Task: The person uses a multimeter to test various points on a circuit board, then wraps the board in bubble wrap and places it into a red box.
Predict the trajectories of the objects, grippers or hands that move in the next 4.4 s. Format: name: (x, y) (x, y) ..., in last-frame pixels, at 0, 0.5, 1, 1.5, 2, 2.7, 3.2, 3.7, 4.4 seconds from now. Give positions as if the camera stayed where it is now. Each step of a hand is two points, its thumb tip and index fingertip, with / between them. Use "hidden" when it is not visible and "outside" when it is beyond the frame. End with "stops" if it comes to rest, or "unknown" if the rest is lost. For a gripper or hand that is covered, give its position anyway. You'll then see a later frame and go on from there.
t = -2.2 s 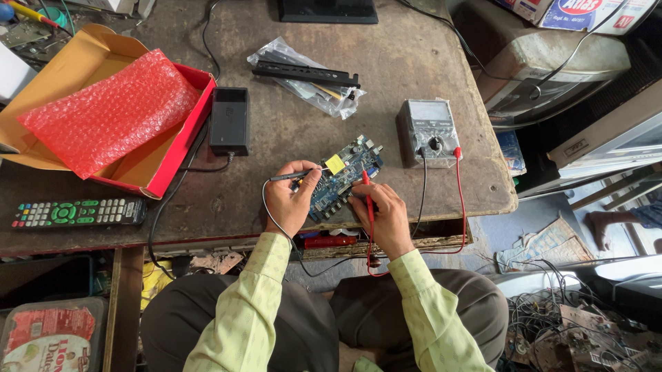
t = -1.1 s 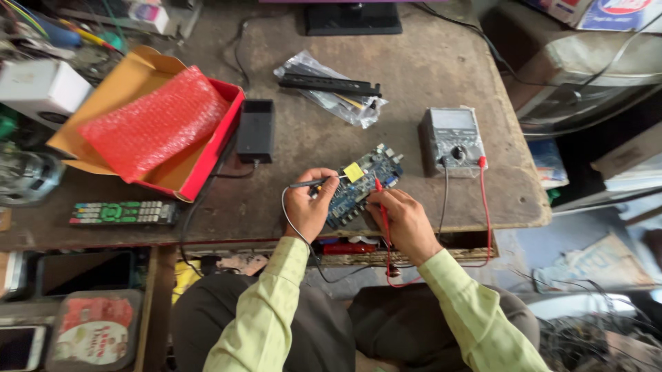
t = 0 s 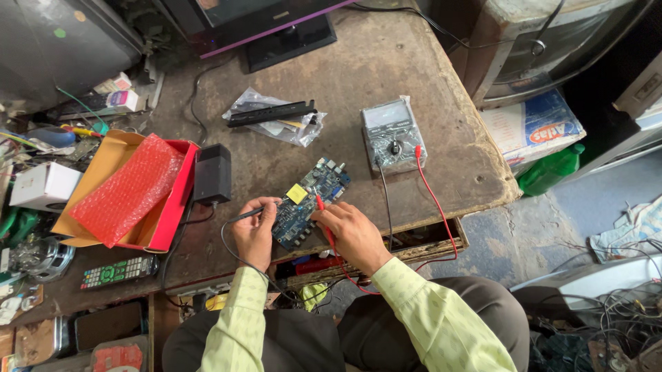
blue circuit board: (307, 204) (307, 204) (307, 204) (312, 207) (314, 202) (289, 201) (289, 200) (298, 201) (301, 199)
black multimeter probe: (250, 214) (258, 210) (268, 211) (270, 211) (261, 220) (274, 215) stops
red multimeter probe: (325, 219) (340, 225) (349, 224) (345, 203) (349, 203) (355, 207) (349, 213) (352, 217) (366, 215)
left hand: (273, 200)/(274, 197) (278, 200)/(278, 197) (293, 201)/(292, 199) (291, 202)/(289, 200) (280, 205)/(274, 201) (289, 203)/(284, 199) stops
right hand: (322, 228)/(316, 216) (325, 237)/(323, 213) (339, 222)/(342, 212) (344, 213)/(331, 193) (334, 214)/(337, 197) (343, 213)/(341, 199) (341, 221)/(334, 206) (341, 224)/(337, 209) (355, 217)/(357, 207)

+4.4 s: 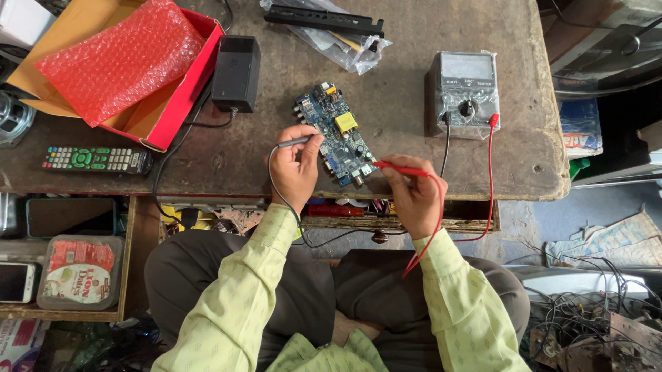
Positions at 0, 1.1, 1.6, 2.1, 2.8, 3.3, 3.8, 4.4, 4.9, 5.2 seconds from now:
black multimeter probe: (296, 142) (309, 136) stops
red multimeter probe: (400, 169) (374, 172) (363, 181) (367, 180) (371, 175) (378, 168) (380, 167) (378, 163) (380, 164) (382, 167)
left hand: (319, 136)/(314, 131) (334, 141)/(317, 129) stops
right hand: (387, 169)/(393, 159) (362, 170)/(368, 164) (362, 184)/(358, 178) (360, 180)/(366, 178) (361, 171)/(370, 169) (361, 164)/(378, 165) (365, 162)/(379, 165) (363, 158)/(378, 159) (366, 160)/(379, 162) (367, 164)/(380, 166)

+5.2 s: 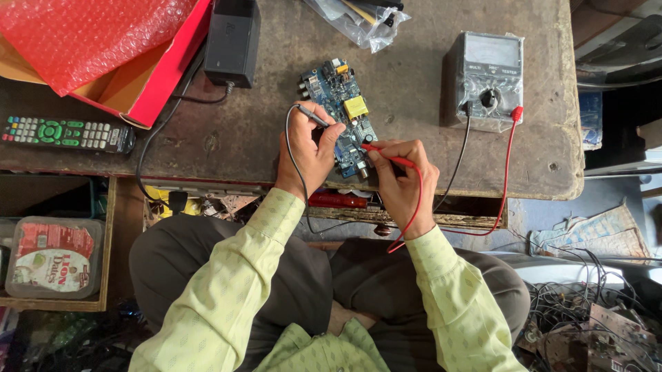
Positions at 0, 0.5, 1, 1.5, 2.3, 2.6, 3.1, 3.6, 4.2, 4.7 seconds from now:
black multimeter probe: (314, 117) (316, 122) (314, 117) (318, 119) (316, 118) (320, 120) (319, 120) (319, 120) (266, 104) (272, 118)
red multimeter probe: (390, 156) (391, 159) (392, 154) (393, 152) (394, 152) (389, 155) (385, 154) (391, 153) (431, 162) (379, 165)
left hand: (342, 124)/(323, 117) (344, 127)/(327, 120) (341, 125)/(326, 120) (343, 127)/(328, 122) (343, 126)/(327, 121) (343, 127)/(328, 122) (343, 126)/(327, 122) (344, 125)/(327, 121) (284, 112)/(276, 97) (328, 131)/(317, 127)
right hand: (374, 151)/(389, 155) (376, 153)/(391, 155) (379, 151)/(397, 150) (377, 151)/(395, 148) (379, 148)/(397, 148) (374, 149)/(391, 152) (373, 148)/(391, 152) (377, 147)/(394, 149) (415, 153)/(430, 156) (350, 171)/(369, 157)

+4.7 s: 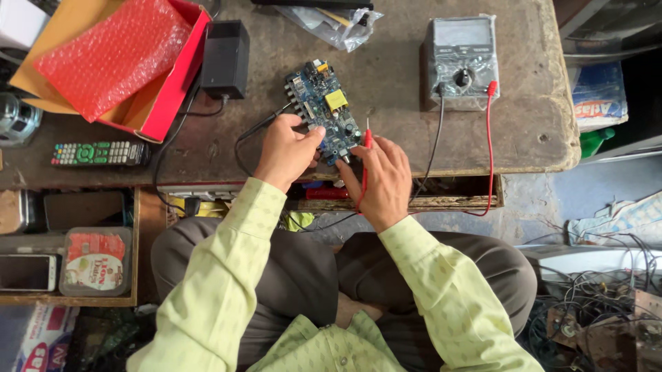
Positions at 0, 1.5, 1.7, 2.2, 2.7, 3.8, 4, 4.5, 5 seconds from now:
blue circuit board: (323, 111) (320, 94) stops
red multimeter probe: (367, 155) (358, 174) (359, 175) (360, 172) (357, 169) (357, 170) (357, 171) (354, 164) (359, 175)
left hand: (321, 130)/(312, 128) (333, 152)/(323, 123) (332, 153)/(323, 126) (331, 151)/(322, 125) (330, 145)/(323, 127) (331, 147)/(323, 127) stops

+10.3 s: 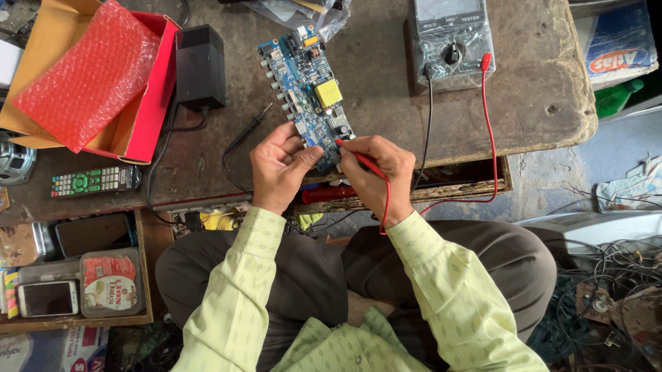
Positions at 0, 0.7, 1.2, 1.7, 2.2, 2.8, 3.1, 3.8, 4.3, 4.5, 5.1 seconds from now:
blue circuit board: (308, 94) (316, 106) (319, 109) (305, 89) (310, 91) (307, 93) (313, 104) (319, 104) (320, 104) (320, 104) (326, 105)
red multimeter probe: (362, 160) (367, 172) (368, 173) (364, 164) (362, 173) (355, 174) (354, 176) (347, 181) (347, 181) (347, 181) (359, 169)
left hand: (322, 148)/(313, 119) (315, 141)/(312, 118) (312, 135)/(313, 117) (312, 145)/(303, 120) (319, 154)/(307, 122) (318, 153)/(306, 123) (311, 142)/(309, 119) (318, 128)/(317, 120) (321, 125)/(320, 117) (321, 125)/(320, 118) (314, 114)/(320, 120)
right hand: (347, 148)/(349, 143) (350, 158)/(355, 158) (351, 162)/(356, 162) (349, 149)/(356, 146) (347, 157)/(354, 154) (340, 163)/(346, 159) (338, 167)/(344, 161) (332, 173)/(339, 168) (332, 173)/(339, 167) (332, 174)/(338, 167) (343, 159)/(349, 151)

